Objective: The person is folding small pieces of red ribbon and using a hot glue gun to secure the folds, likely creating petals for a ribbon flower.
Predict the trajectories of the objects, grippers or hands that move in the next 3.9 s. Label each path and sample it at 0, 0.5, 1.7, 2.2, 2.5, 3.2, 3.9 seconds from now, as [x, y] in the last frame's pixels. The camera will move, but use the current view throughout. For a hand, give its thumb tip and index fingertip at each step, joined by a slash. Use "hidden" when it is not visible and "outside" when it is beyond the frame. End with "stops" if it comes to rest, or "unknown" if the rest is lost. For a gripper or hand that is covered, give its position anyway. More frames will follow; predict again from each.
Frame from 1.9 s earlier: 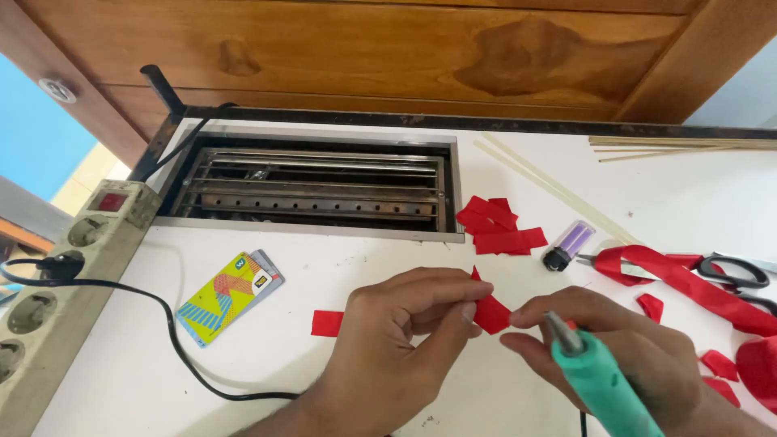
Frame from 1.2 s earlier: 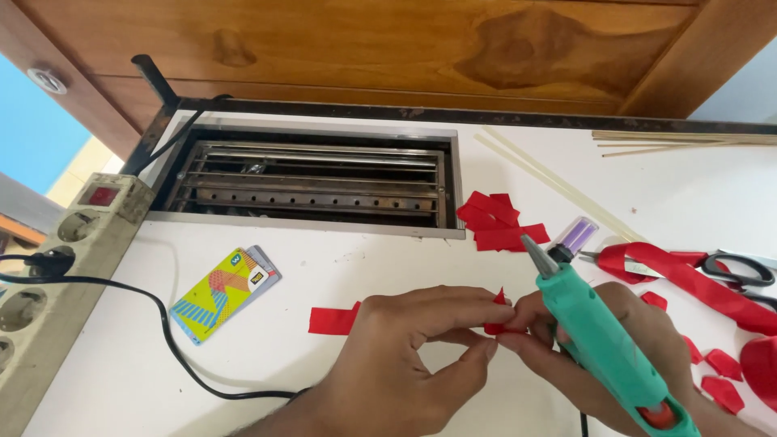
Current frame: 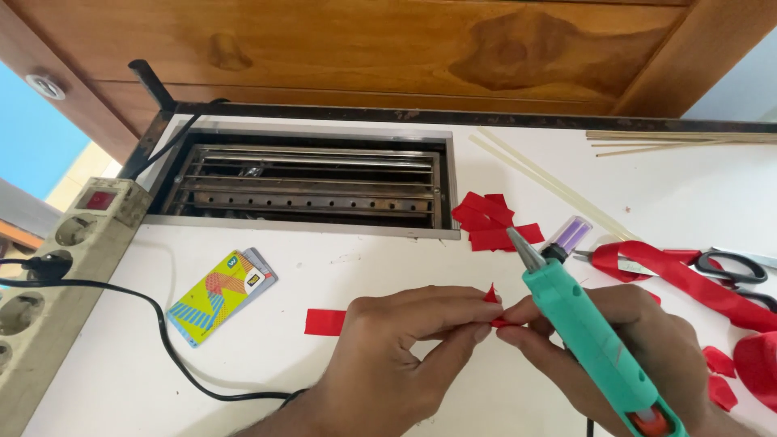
teal hot glue gun: [594, 344] [582, 338] [688, 310] [637, 333] [634, 337] stops
right hand: [499, 334]/[508, 318] [502, 324]/[534, 302] [696, 349]/[640, 345] [616, 365]/[623, 369] [611, 375]/[635, 364] [603, 374]/[642, 367] [597, 377]/[627, 369]

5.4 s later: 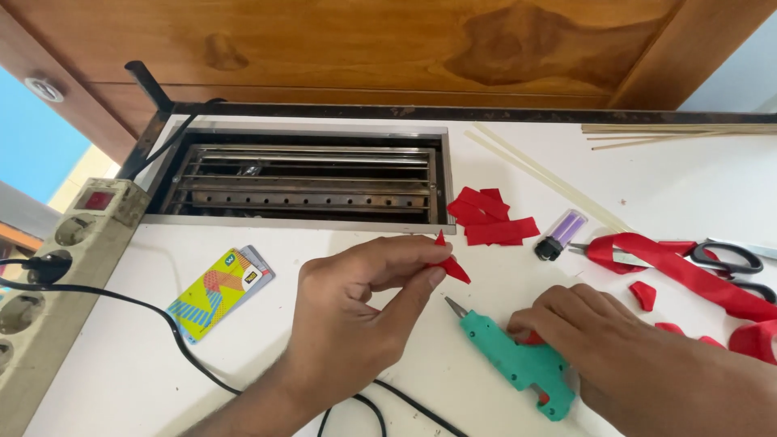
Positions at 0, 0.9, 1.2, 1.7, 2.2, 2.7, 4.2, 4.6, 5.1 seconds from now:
teal hot glue gun: [520, 359] [509, 371] [509, 371] [509, 371] [509, 371] [509, 371] [509, 371] [509, 371] [525, 364]
folded red ribbon petal: [449, 261] [482, 307] [479, 308] [481, 308] [480, 306] [476, 316] [464, 311] [477, 305] [448, 278]
left hand: [436, 273]/[445, 249] [469, 318]/[483, 293] [474, 322]/[483, 294] [467, 323]/[479, 296] [455, 318]/[485, 289] [461, 317]/[476, 305] [463, 322]/[443, 234] [473, 334]/[451, 240] [437, 287]/[450, 268]
right hand: [574, 370]/[507, 342] [493, 334]/[490, 322] [497, 322]/[487, 317] [496, 326]/[489, 328] [495, 315]/[481, 313] [494, 329]/[483, 337] [492, 365]/[480, 336] [495, 337]/[490, 324] [598, 375]/[508, 333]

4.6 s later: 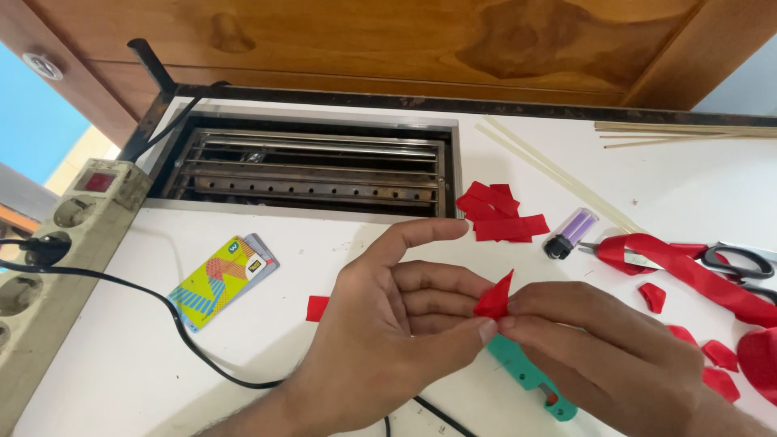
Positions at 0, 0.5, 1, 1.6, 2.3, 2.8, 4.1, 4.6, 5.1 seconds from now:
teal hot glue gun: [526, 368] [532, 362] [595, 281] [540, 283] [537, 283] [535, 280] [542, 307] [524, 340] [524, 340]
folded red ribbon petal: [494, 300] [465, 271] [435, 281] [435, 283] [435, 287] [436, 286] [436, 260] [480, 309] [497, 340]
left hand: [492, 330]/[467, 233] [453, 280]/[467, 261] [429, 282]/[443, 274] [432, 284]/[445, 276] [431, 287]/[448, 278] [432, 286]/[446, 280] [435, 261]/[441, 245] [479, 307]/[490, 290] [492, 331]/[507, 320]
right hand: [511, 333]/[506, 320] [605, 374]/[515, 329] [580, 303]/[570, 326] [539, 286]/[552, 339] [541, 288]/[539, 335] [538, 287]/[534, 332] [573, 338]/[543, 293] [561, 314]/[533, 272] [516, 329]/[511, 314]

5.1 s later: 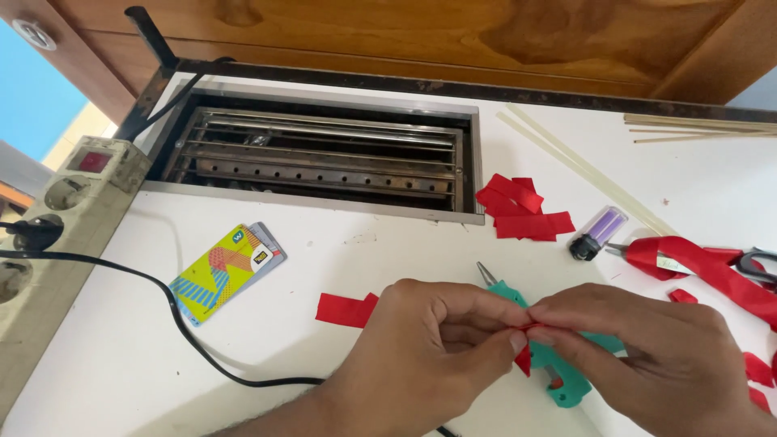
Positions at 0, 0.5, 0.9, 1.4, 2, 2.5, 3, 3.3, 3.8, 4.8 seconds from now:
folded red ribbon petal: [523, 347] [519, 338] [525, 350] [528, 358] [506, 317] [502, 312] [516, 332] [521, 336] [496, 305] [498, 292]
left hand: [522, 340]/[537, 327] [515, 326]/[530, 279] [517, 338]/[539, 289] [535, 334]/[535, 290] [531, 324]/[522, 266] [523, 315]/[521, 274] [537, 339]/[536, 286] [536, 345]/[541, 286] [508, 301]/[516, 281] [488, 282]/[504, 267]
right hand: [543, 335]/[538, 318] [536, 335]/[538, 317] [579, 327]/[545, 331] [565, 330]/[529, 300] [622, 350]/[521, 311] [580, 340]/[556, 311] [578, 330]/[564, 317] [555, 350]/[549, 333] [713, 256]/[732, 314] [733, 193]/[649, 132]

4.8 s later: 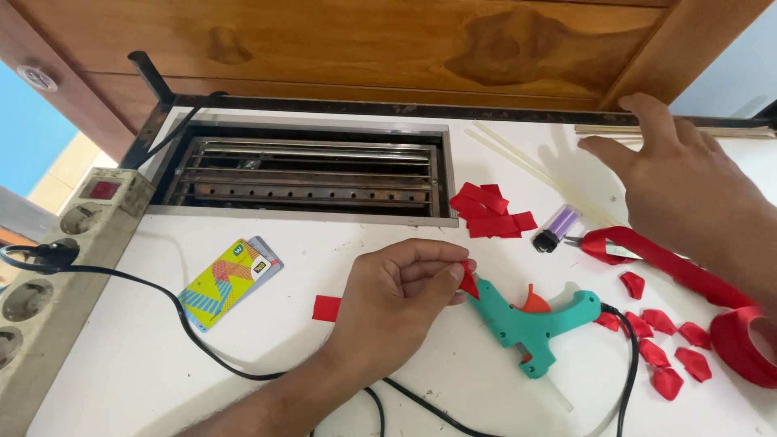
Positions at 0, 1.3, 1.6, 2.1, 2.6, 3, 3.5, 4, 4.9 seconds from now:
teal hot glue gun: [527, 324] [550, 303] [544, 329] [530, 314] [525, 312] [528, 315] [531, 315] [532, 313] [537, 312]
folded red ribbon petal: [467, 279] [443, 258] [444, 252] [442, 252] stops
left hand: [458, 270]/[472, 259] [427, 243]/[444, 235] stops
right hand: [658, 188]/[587, 141] [576, 330]/[554, 312] [548, 387]/[520, 310] [539, 341]/[517, 297] [529, 339]/[515, 299] [537, 338]/[515, 293] [524, 337]/[519, 295] [515, 329]/[520, 295] [518, 334]/[526, 293]

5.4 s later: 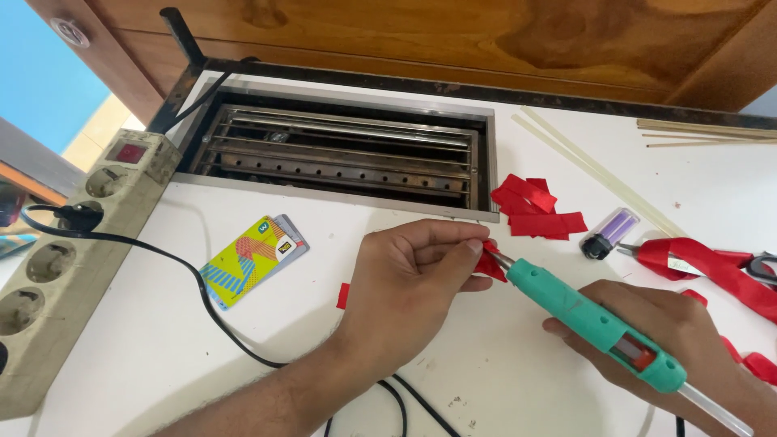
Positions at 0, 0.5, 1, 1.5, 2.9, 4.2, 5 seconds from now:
teal hot glue gun: [583, 317] [587, 312] [594, 314] [594, 315] [650, 290] [626, 275] [647, 284]
folded red ribbon petal: [490, 261] [491, 260] [492, 261] [494, 260] [496, 255] [526, 307] [532, 308]
left hand: [477, 244]/[494, 234] [476, 243]/[492, 236] [478, 244]/[495, 235] [479, 245]/[497, 237] [480, 241]/[498, 235] [514, 298]/[554, 286] [525, 295]/[543, 281]
right hand: [554, 341]/[573, 306] [555, 342]/[554, 318] [560, 340]/[563, 330] [558, 345]/[566, 329] [584, 292]/[593, 304] [537, 300]/[586, 310] [552, 294]/[601, 316]

